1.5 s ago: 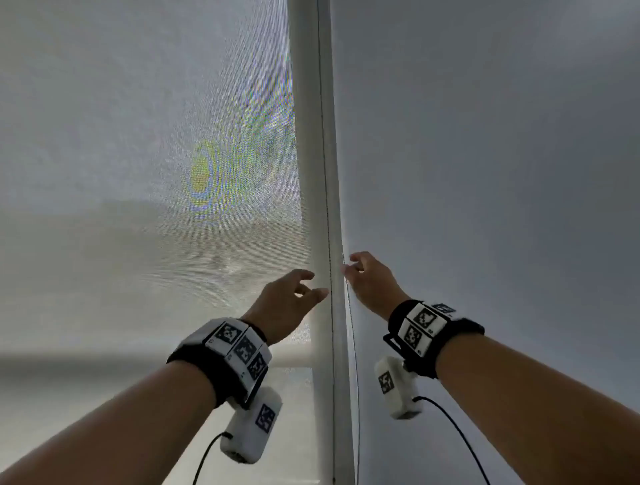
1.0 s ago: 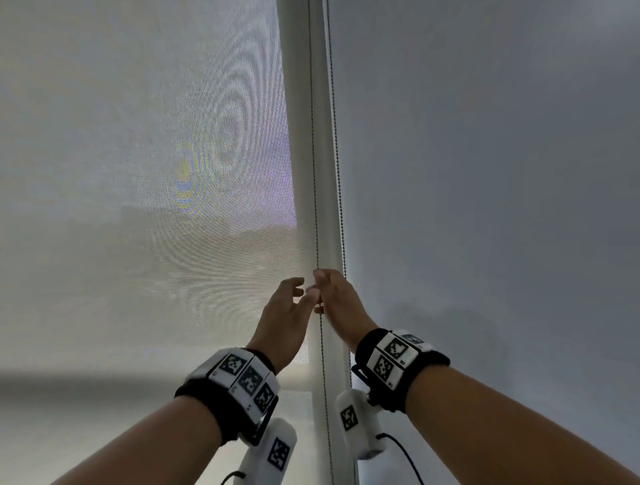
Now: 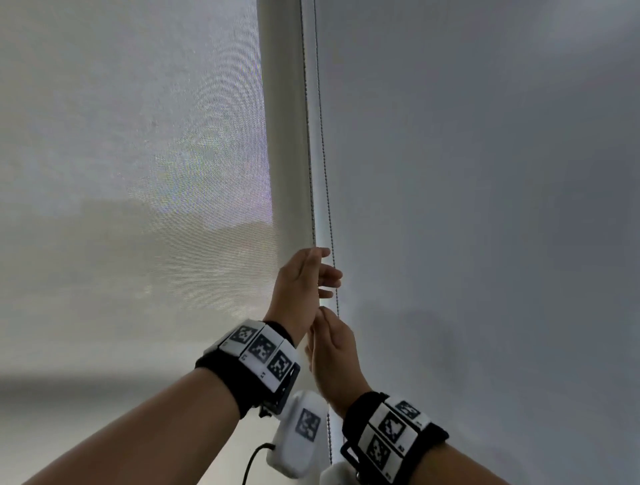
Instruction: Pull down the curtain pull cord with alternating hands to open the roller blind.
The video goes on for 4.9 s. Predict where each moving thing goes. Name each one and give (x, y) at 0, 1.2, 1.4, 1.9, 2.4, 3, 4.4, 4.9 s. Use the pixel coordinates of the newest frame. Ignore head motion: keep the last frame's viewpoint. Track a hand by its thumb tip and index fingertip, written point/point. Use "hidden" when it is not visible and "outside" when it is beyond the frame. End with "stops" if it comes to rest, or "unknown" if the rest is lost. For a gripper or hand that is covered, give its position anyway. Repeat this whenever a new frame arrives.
beaded pull cord: (316, 250) (309, 284) (314, 285) (317, 280) (310, 284) (315, 307) (317, 274) (334, 323)
gray roller blind: (150, 230) (144, 279) (140, 276) (129, 240) (133, 236) (139, 227) (130, 171) (133, 153)
left hand: (313, 249)/(331, 251) (308, 304)/(316, 315) (312, 318)/(319, 332) (304, 282)/(320, 278) (312, 262)/(320, 275) (317, 355)/(322, 364) (317, 296)/(327, 304) (334, 335)/(348, 341)
right hand: (314, 308)/(311, 337) (308, 210)/(287, 224) (313, 196)/(301, 221) (316, 292)/(307, 323) (309, 337)/(308, 373) (311, 202)/(293, 229) (334, 202)/(308, 213) (327, 229)/(328, 260)

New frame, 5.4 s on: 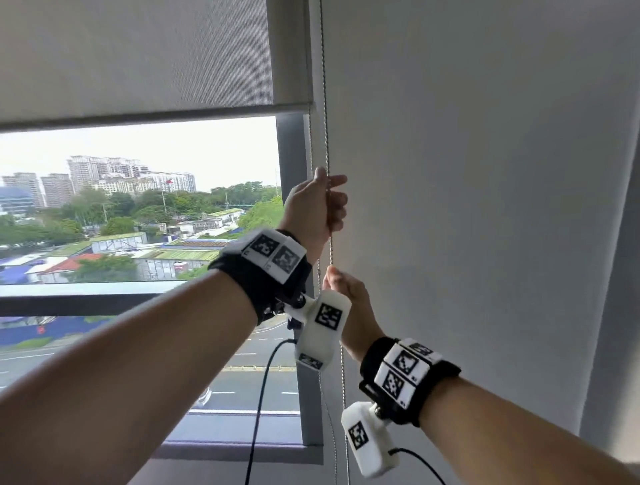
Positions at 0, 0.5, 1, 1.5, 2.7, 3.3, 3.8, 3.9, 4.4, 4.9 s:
beaded pull cord: (331, 248) (321, 221) (330, 229) (330, 229) (331, 236) (328, 221) (324, 239) (326, 222) (333, 254) (333, 237)
gray roller blind: (155, 60) (165, 53) (155, 22) (126, 3) hidden hidden hidden hidden hidden hidden
left hand: (322, 171)/(345, 184) (320, 210)/(328, 212) (341, 282)/(352, 283) (314, 217)/(334, 229) (350, 285)/(354, 281) (321, 198)/(339, 208) (321, 230)/(332, 227) (323, 245)/(335, 244) (351, 307)/(350, 309) (328, 223)/(346, 227)
right hand: (330, 276)/(333, 297) (348, 182)/(325, 197) (328, 123)/(308, 141) (329, 185)/(322, 210) (327, 134)/(311, 150) (325, 223)/(316, 244) (342, 209)/(321, 226) (340, 175)/(319, 188) (331, 173)/(324, 193) (330, 240)/(316, 261)

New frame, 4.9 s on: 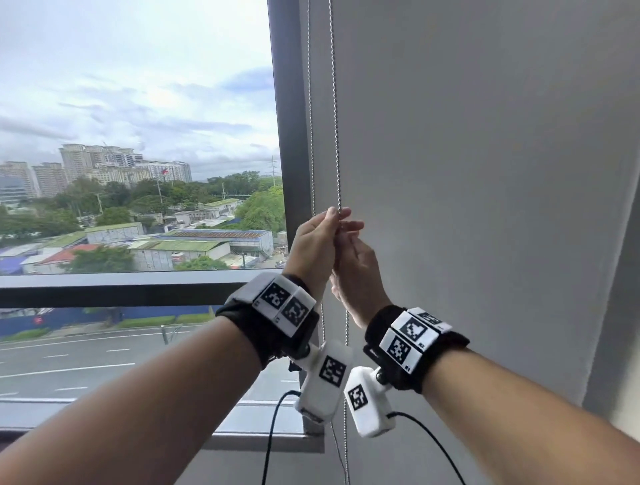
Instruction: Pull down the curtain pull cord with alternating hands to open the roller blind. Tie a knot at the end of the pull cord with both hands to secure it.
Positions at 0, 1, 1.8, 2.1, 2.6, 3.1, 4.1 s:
beaded pull cord: (339, 225) (343, 246) (328, 225) (317, 219) (323, 218) (331, 222) (318, 192)
left hand: (335, 210)/(353, 215) (342, 279)/(354, 274) (322, 240)/(338, 234) (316, 230)/(330, 230) (327, 228)/(329, 226) (321, 234)/(311, 227) (316, 194)/(328, 203)
right hand: (336, 229)/(322, 250) (343, 165)/(333, 184) (331, 253)/(320, 273) (335, 225)/(323, 225) (336, 209)/(334, 201) (323, 235)/(320, 244) (324, 262)/(317, 266)

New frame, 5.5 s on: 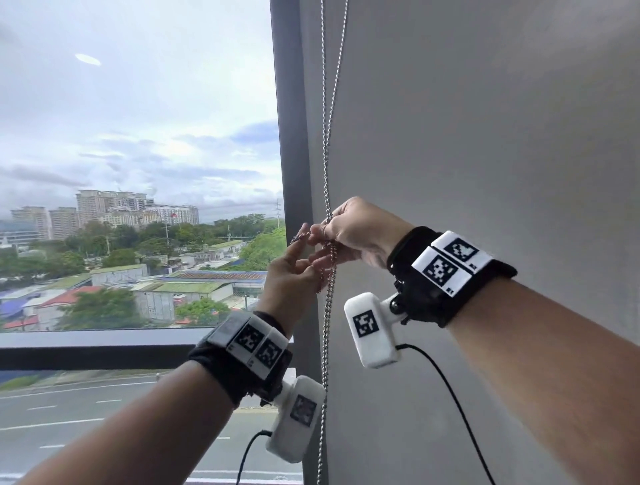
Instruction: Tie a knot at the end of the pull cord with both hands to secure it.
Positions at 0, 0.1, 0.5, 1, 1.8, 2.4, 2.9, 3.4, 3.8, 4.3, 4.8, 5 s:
beaded pull cord: (329, 240) (329, 239) (333, 244) (331, 247) (329, 246) (342, 251) (353, 251) (355, 254) (358, 255) (357, 254) (329, 257) (323, 264)
left hand: (326, 267)/(315, 233) (317, 259)/(316, 237) (326, 261)/(327, 268) (339, 263)/(347, 267) (334, 255)/(343, 257) (316, 279)/(312, 284) (302, 319)/(291, 332) (278, 257)/(275, 275) (294, 299)/(277, 316) (322, 343)/(319, 349) (336, 272)/(346, 287) (333, 285)/(339, 306)
right hand: (311, 232)/(312, 239) (314, 230)/(313, 234) (318, 233)/(316, 240) (326, 232)/(327, 240) (312, 269)/(314, 255) (347, 260)/(341, 253) (358, 258)/(352, 257) (353, 262)/(358, 268) (369, 247)/(381, 265) (363, 232)/(349, 246) (324, 260)/(332, 255) (336, 242)/(322, 244)

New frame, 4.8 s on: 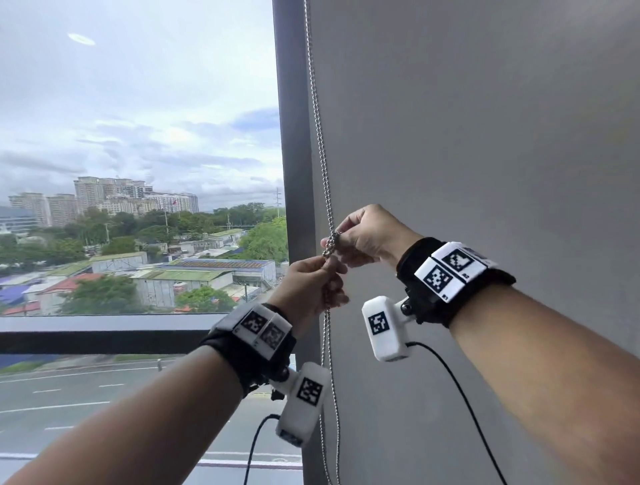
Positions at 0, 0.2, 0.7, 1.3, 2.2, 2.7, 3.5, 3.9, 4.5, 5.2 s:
beaded pull cord: (331, 243) (324, 250) (373, 242) (347, 241) (320, 223) (332, 224) (332, 222) (329, 219) (326, 217) (350, 235)
left hand: (337, 258)/(347, 274) (335, 272)/(341, 292) (320, 352)/(315, 365) (323, 215)/(339, 223) (326, 235)/(316, 217) (341, 232)/(315, 220) (314, 245)/(304, 219) (306, 238)/(308, 242) (300, 221)/(306, 236) (306, 323)/(291, 334)
right hand: (325, 246)/(333, 240) (338, 228)/(324, 230) (366, 217)/(362, 229) (345, 234)/(342, 233) (327, 217)/(327, 224) (333, 214)/(326, 212) (336, 243)/(327, 242) (318, 244)/(323, 249) (330, 245)/(341, 246) (348, 243)/(355, 247)

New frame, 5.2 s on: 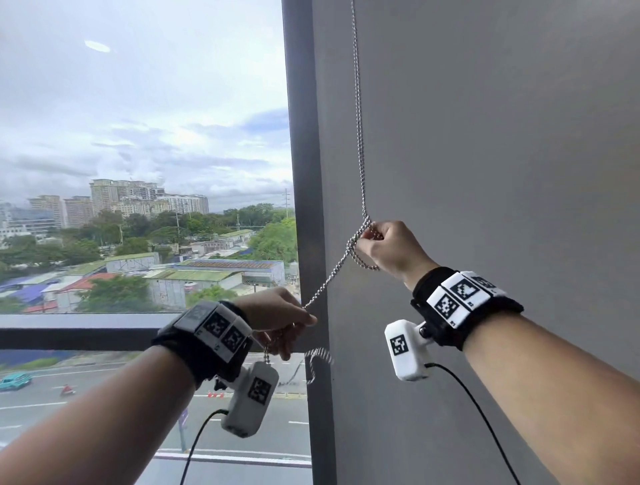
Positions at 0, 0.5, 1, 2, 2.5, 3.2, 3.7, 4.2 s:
beaded pull cord: (359, 235) (342, 241) (339, 251) (373, 256) (362, 235) (334, 238) (332, 228) (333, 238)
left hand: (315, 322)/(300, 333) (355, 266)/(355, 269) (338, 291)/(344, 304) (344, 413)/(339, 421) (327, 233)/(338, 241) (347, 224)/(354, 228) (327, 247)/(343, 226) (333, 248)/(323, 230)
right hand: (357, 243)/(364, 247) (344, 243)/(343, 248) (342, 251)/(340, 252) (365, 226)/(360, 239) (360, 238)/(356, 253) (317, 252)/(341, 262) (337, 231)/(339, 240) (337, 233)/(328, 236)

